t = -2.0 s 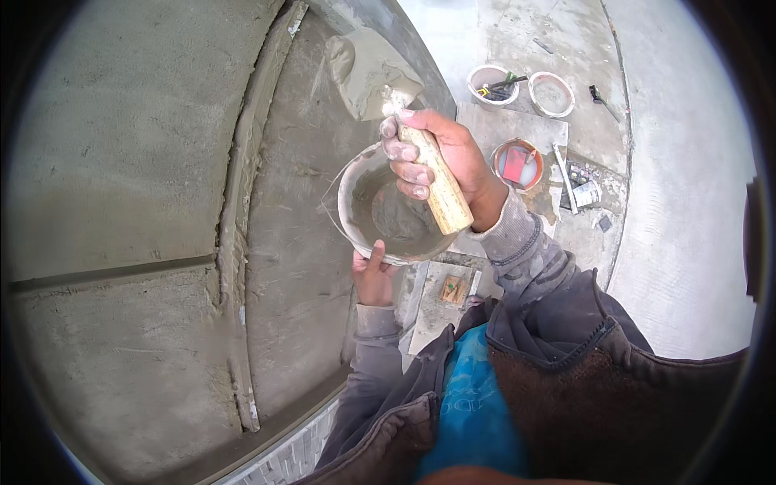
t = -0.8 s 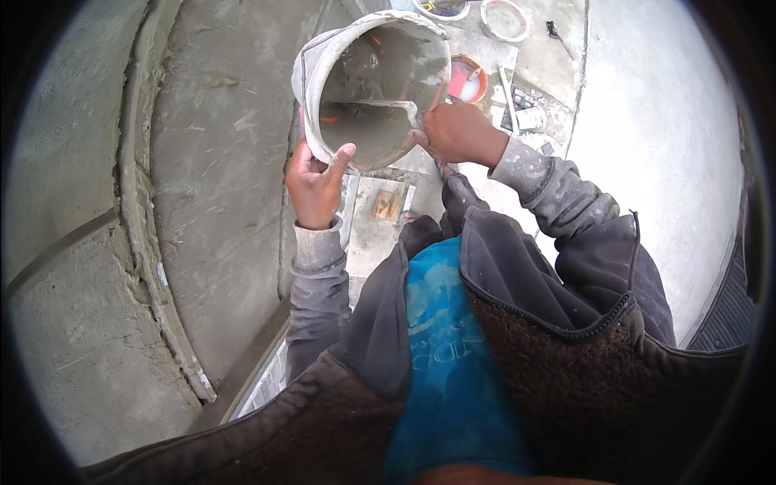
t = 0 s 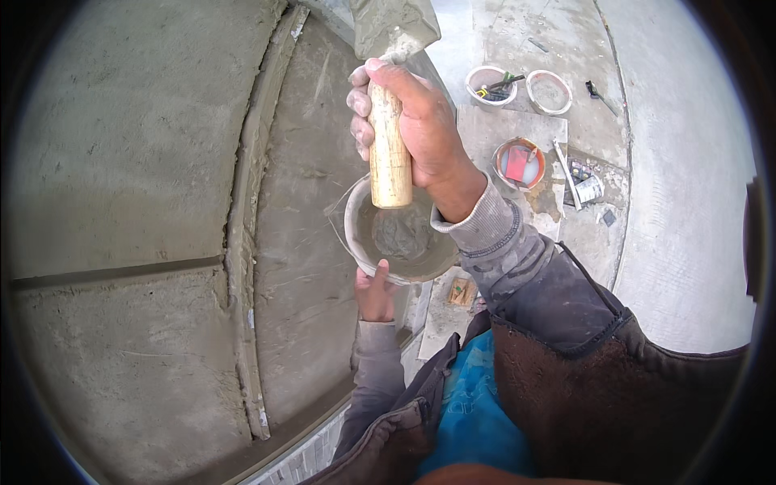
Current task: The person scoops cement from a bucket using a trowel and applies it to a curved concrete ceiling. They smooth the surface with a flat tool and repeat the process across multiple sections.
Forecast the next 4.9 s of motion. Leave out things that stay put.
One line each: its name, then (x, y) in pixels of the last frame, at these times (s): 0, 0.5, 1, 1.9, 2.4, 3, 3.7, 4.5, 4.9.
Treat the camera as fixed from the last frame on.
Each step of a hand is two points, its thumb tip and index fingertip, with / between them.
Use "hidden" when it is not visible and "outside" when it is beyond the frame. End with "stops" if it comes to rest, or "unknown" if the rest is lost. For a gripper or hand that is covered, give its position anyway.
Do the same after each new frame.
white cement bucket: (398, 228) (383, 249) (427, 187) (388, 215) (369, 275) (426, 224) (386, 255) (406, 312) (430, 291)
wooden-handled trowel: (386, 79) (306, 67) (465, 187) (414, 178) (269, 114) (465, 214) (402, 233) (465, 302) (451, 311)
left hand: (384, 263)/(377, 253) (383, 287)/(376, 276) (412, 235)/(400, 222) (378, 251)/(373, 239) (382, 310)/(373, 296) (417, 272)/(401, 253) (384, 290)/(376, 278) (396, 348)/(388, 335) (412, 336)/(399, 323)
right hand: (377, 62)/(360, 85) (282, 58)/(285, 73) (478, 210)/(492, 207) (425, 171)/(423, 192) (243, 90)/(244, 104) (478, 241)/(489, 234) (408, 233)/(398, 255) (464, 320)/(482, 321) (447, 328)/(465, 324)

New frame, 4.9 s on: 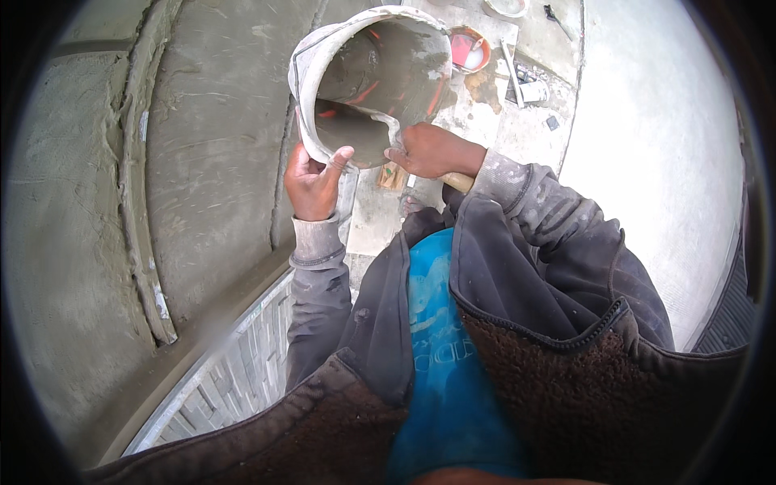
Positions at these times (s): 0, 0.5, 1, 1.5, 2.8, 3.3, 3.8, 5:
white cement bucket: (371, 87) (312, 119) (291, 185) (355, 112) (321, 119) (358, 94) (347, 117) (368, 155)
wooden-handled trowel: (393, 136) (339, 59) (187, 19) (401, 97) outside (400, 92) (381, 178) (403, 167)
left hand: (348, 148)/(330, 135) (308, 156)/(301, 146) (306, 215)/(299, 203) (341, 172)/(327, 158) (311, 164)/(297, 154) (360, 144)/(343, 139) (318, 181)/(310, 167) (352, 198)/(344, 187)
right hand: (390, 154)/(410, 156) (355, 39)/(339, 66) (141, 36)/(147, 48) (408, 129)/(429, 125) outside (412, 112)/(427, 106) (391, 171)/(403, 189) (401, 194)/(416, 182)

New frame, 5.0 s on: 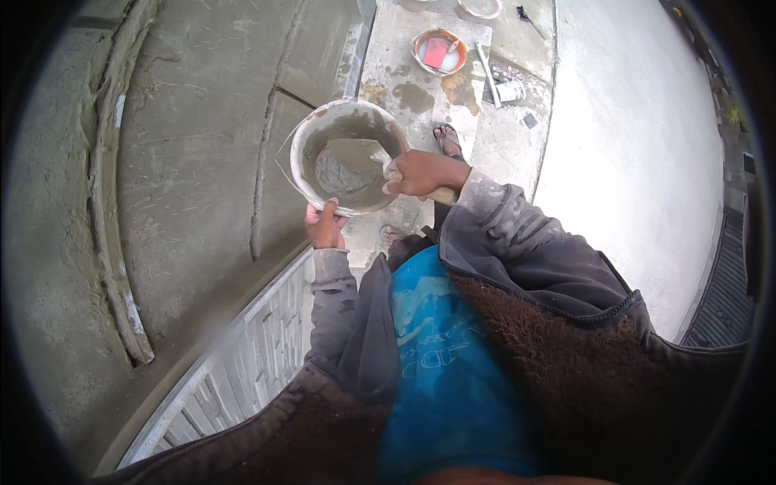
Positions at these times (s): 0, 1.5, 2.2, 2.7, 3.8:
white cement bucket: (348, 158) (386, 100) stops
wooden-handled trowel: (386, 167) (402, 108) stops
flat wooden smoothing strip: hidden (448, 62) (457, 19) outside (126, 395)
left hand: (334, 201)/(325, 191) (367, 142)/(364, 147) (393, 149)/(387, 154) (305, 37)/(262, 31) (138, 379)/(139, 392)
right hand: (386, 192)/(400, 180) (463, 61)/(465, 58) (479, 15)/(482, 14) unknown

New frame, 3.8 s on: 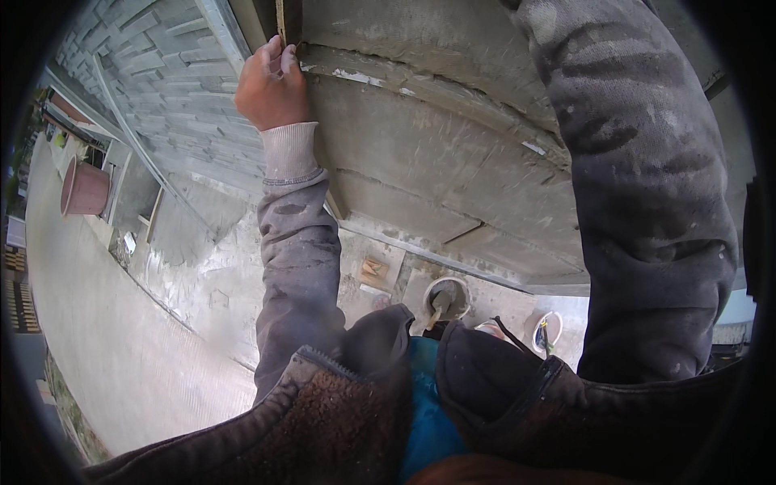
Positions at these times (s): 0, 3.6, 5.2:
flat wooden smoothing strip: (281, 22) (360, 68) (450, 103)
left hand: (291, 48)/(278, 41) (376, 59)/(352, 42) (470, 89)/(454, 69)
right hand: outside outside (474, 8)/outside

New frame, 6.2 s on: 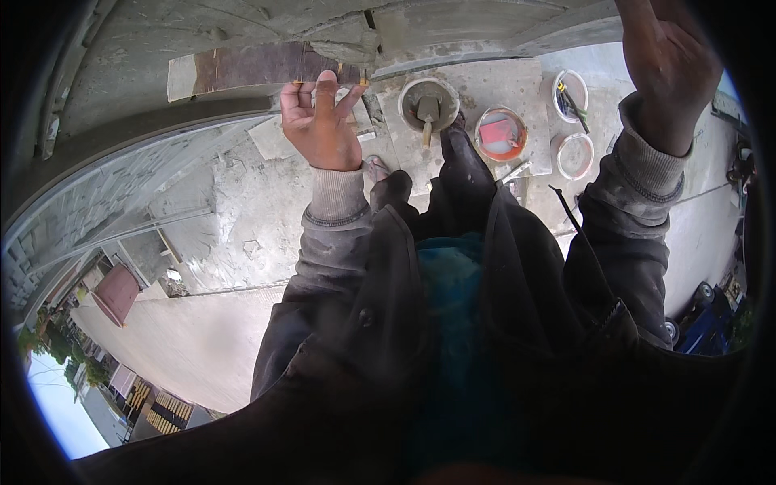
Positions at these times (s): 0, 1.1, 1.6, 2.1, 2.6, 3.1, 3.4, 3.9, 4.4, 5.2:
flat wooden smoothing strip: (269, 68) (390, 93) (384, 89) (390, 119) (625, 61) hidden hidden hidden hidden hidden
left hand: (331, 76)/(311, 77) (407, 108)/(403, 103) (399, 101)/(396, 96) (415, 117)/(415, 124) (492, 133)/(489, 117) (326, 130)/(324, 130) (337, 122)/(334, 123) (327, 117)/(325, 118) (320, 116)/(320, 119) (314, 115)/(314, 118)
right hand: outside (435, 137)/(429, 143) (434, 140)/(439, 144) (423, 133)/(428, 121) (586, 79)/(601, 80) unknown

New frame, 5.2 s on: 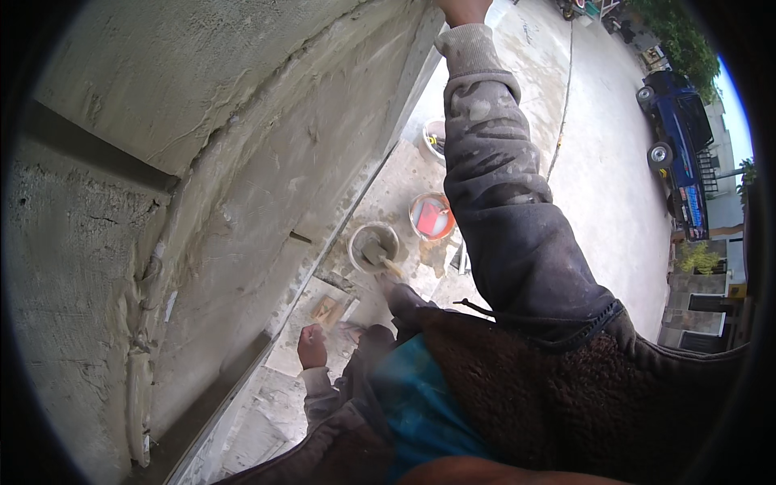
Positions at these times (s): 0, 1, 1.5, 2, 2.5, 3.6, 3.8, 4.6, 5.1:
white cement bucket: (373, 247) (373, 247) (381, 244) (417, 206) (424, 107) (415, 85) (410, 91) (381, 132) (358, 163)
wooden-handled trowel: (383, 258) (383, 258) (383, 258) (443, 227) (474, 125) (541, 64) (544, 74) (535, 124) (528, 174)
left hand: (316, 326)/(317, 328) (345, 300)/(346, 304) (367, 263)/(358, 259) (396, 243)/(376, 229) (445, 151)/(416, 140) (478, 128)/(440, 117) (470, 140)/(431, 128) (429, 212)/(392, 181) (391, 259)/(365, 227)
right hand: outside (419, 154)/(427, 142) (401, 197)/(407, 191) outside outside outside outside outside (336, 12)/outside

